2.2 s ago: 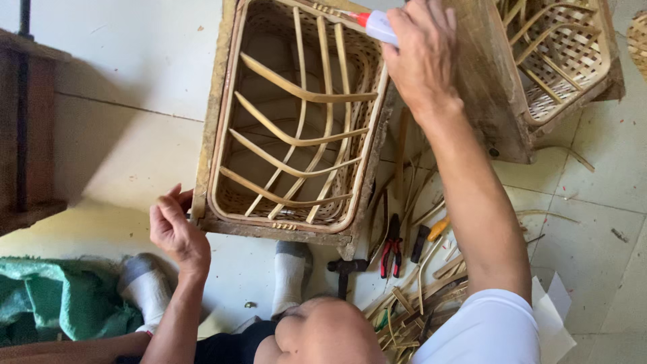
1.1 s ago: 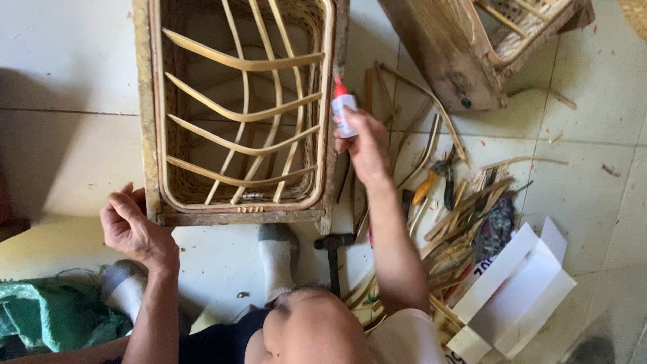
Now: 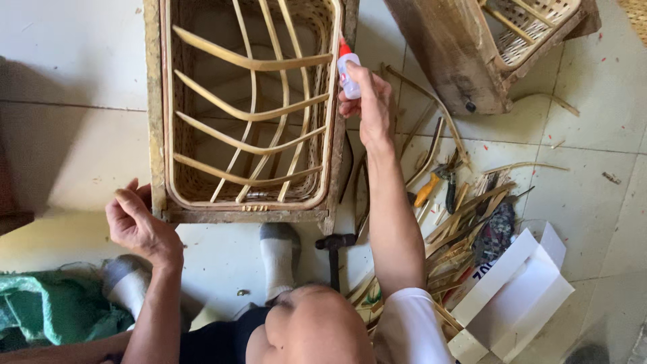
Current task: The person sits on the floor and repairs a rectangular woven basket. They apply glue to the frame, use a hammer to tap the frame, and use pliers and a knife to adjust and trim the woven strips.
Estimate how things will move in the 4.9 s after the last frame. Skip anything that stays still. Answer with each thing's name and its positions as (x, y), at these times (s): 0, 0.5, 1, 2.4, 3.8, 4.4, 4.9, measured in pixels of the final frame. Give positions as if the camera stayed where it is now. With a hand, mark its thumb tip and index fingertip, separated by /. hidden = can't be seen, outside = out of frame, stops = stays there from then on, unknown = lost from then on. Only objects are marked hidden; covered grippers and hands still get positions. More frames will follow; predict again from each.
small glue bottle with red nozzle: (349, 73) (339, 164) (334, 196) (337, 223) (291, 213) (258, 215) (258, 196)
left hand: (122, 196)/(137, 187) (117, 196)/(136, 185) (115, 199)/(133, 187) (190, 200)/(162, 172) (156, 196)/(160, 170) (144, 201)/(160, 170) (148, 199)/(159, 169)
right hand: (355, 66)/(343, 80) (345, 164)/(336, 171) (338, 195)/(331, 201) (335, 232)/(348, 213) (297, 221)/(293, 204) (265, 223)/(262, 206) (261, 211)/(263, 190)

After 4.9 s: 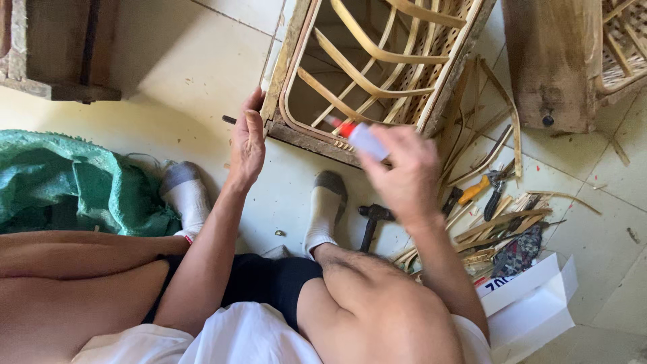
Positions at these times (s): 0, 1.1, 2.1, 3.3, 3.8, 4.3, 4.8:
small glue bottle with red nozzle: (365, 140) outside outside hidden outside outside outside
left hand: (252, 112)/(259, 89) (282, 121)/(261, 90) (287, 121)/(263, 89) (281, 124)/(259, 92) (268, 121)/(251, 92) (268, 117)/(250, 91) (265, 117)/(249, 89)
right hand: (362, 156)/(373, 135) outside outside unknown

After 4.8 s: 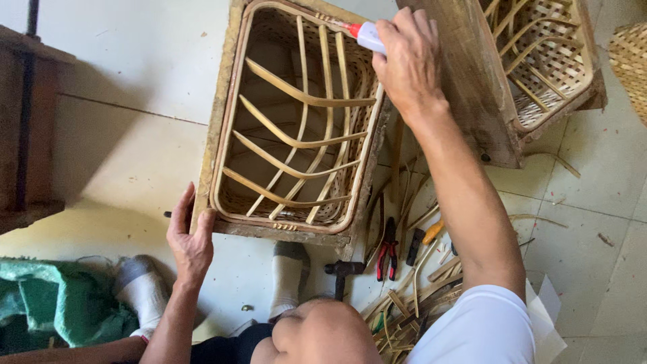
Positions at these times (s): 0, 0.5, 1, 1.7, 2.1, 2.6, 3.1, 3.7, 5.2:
small glue bottle with red nozzle: (370, 36) (385, 45) (426, 72) (373, 283) (379, 293) outside hidden hidden hidden
dark metal hammer: (342, 277) (342, 277) (342, 277) (342, 277) (342, 277) (378, 341) (365, 230) (254, 229) (321, 275)
woven basket in bolted wooden mold with arched ribs: (27, 126) (27, 126) (27, 126) (27, 126) (27, 126) (27, 126) (27, 126) (27, 126) outside
left hand: (208, 210)/(190, 187) (208, 210)/(188, 187) (203, 210)/(185, 186) (246, 252)/(247, 252) (243, 244)/(246, 248) (285, 218)/(283, 233) (272, 219)/(278, 232) (212, 223)/(238, 229) outside
right hand: (383, 49)/(382, 27) (399, 59)/(401, 37) (419, 89)/(432, 73) (362, 277)/(373, 274) (365, 287)/(373, 283) outside (361, 269)/(357, 268) (272, 264)/(272, 241) (335, 241)/(362, 217)

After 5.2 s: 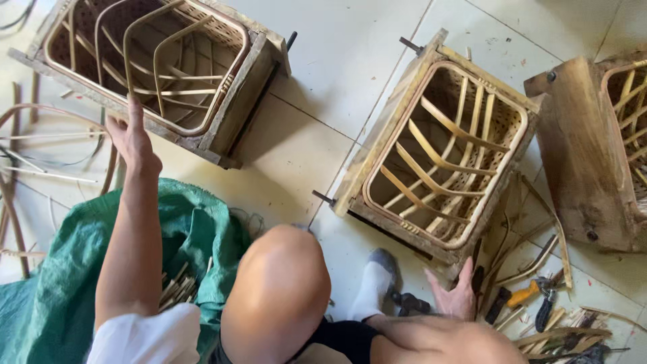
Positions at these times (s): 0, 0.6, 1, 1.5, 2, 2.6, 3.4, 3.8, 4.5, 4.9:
woven basket in pale wooden mold with seven ribs: (442, 157) (442, 157) (436, 154) (416, 115) (395, 113) (279, 113) (253, 119) (259, 115) (255, 111) (259, 109)
woven basket in bolted wooden mold with arched ribs: (152, 69) (202, 8) outside stops
left hand: (133, 102)/(112, 109) (155, 29)/(125, 44) (354, 63)/(334, 27) (316, 142)/(289, 120) (309, 150)/(322, 176) (171, 103)/(195, 130) (347, 225)/(350, 204) (347, 218)/(346, 205) (156, 134)/(134, 119) (149, 117)/(140, 119)
right hand: (434, 264)/(464, 249) (446, 270)/(476, 261) (442, 273)/(471, 263) (380, 241)/(373, 215) (446, 233)/(438, 216) (418, 215)/(442, 190) (382, 213)/(380, 199) (385, 203)/(382, 193) (392, 246)/(387, 244) (391, 240)/(387, 239)

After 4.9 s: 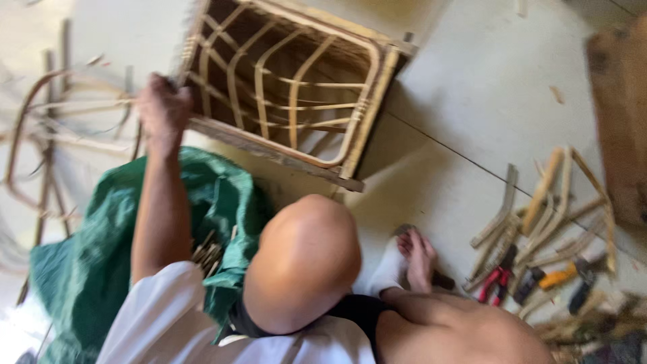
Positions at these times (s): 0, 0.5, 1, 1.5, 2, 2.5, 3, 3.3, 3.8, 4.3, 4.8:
woven basket in pale wooden mold with seven ribs: (288, 86) (283, 78) (294, 80) (283, 63) (217, 24) (262, 61) stops
woven basket in brown wooden mold with six ribs: (621, 121) (621, 121) (621, 121) (621, 121) (621, 121) (621, 121) (621, 121) (621, 121) outside outside outside
left hand: (181, 89)/(172, 90) (194, 103)/(181, 81) (391, 195)/(376, 186) (359, 183)/(357, 176) (249, 130)/(253, 117) (311, 220)/(317, 201) (327, 222)/(337, 207) (330, 216)/(340, 204) (327, 223)/(338, 205) (325, 225)/(336, 205) (344, 213)/(357, 179)
right hand: (414, 232)/(410, 231) (416, 233)/(410, 234) (426, 233)/(419, 235) (425, 228)/(417, 231) (414, 231)/(405, 236) (410, 231)/(402, 238) (445, 200)/(456, 192) (598, 69)/outside outside (563, 102)/(577, 123) (487, 184)/(493, 195)

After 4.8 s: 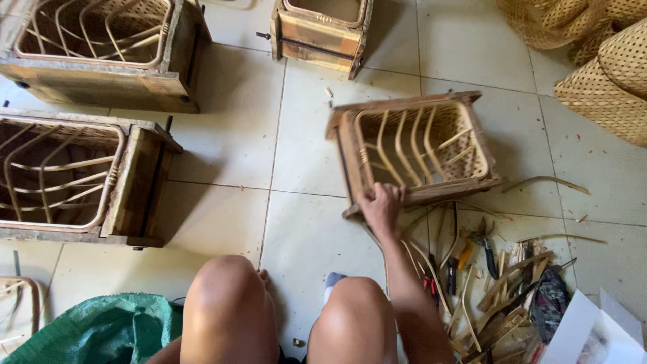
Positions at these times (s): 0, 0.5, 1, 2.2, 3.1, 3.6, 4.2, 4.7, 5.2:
dark metal hammer: (393, 273) (393, 273) (393, 273) (393, 273) (415, 244) (390, 179) (386, 136) (386, 109) (375, 96)
woven basket in brown wooden mold with six ribs: (417, 152) (374, 176) (339, 165) (312, 164) (319, 167) stops
left hand: (276, 263)/(275, 232) (315, 205)/(324, 169) (302, 225)/(294, 206) (295, 216)/(308, 202) (297, 214)/(304, 199) (297, 212)/(304, 198) (269, 176)/(264, 165) (271, 171)/(266, 163) (270, 170)/(266, 163)
right hand: (361, 189)/(372, 195) (335, 239)/(347, 232) (345, 249)/(348, 230) (364, 290)/(374, 274) (411, 254)/(406, 255) (386, 183)/(386, 185) (382, 138)/(380, 145) (381, 108)/(379, 114) (367, 91)/(369, 104)

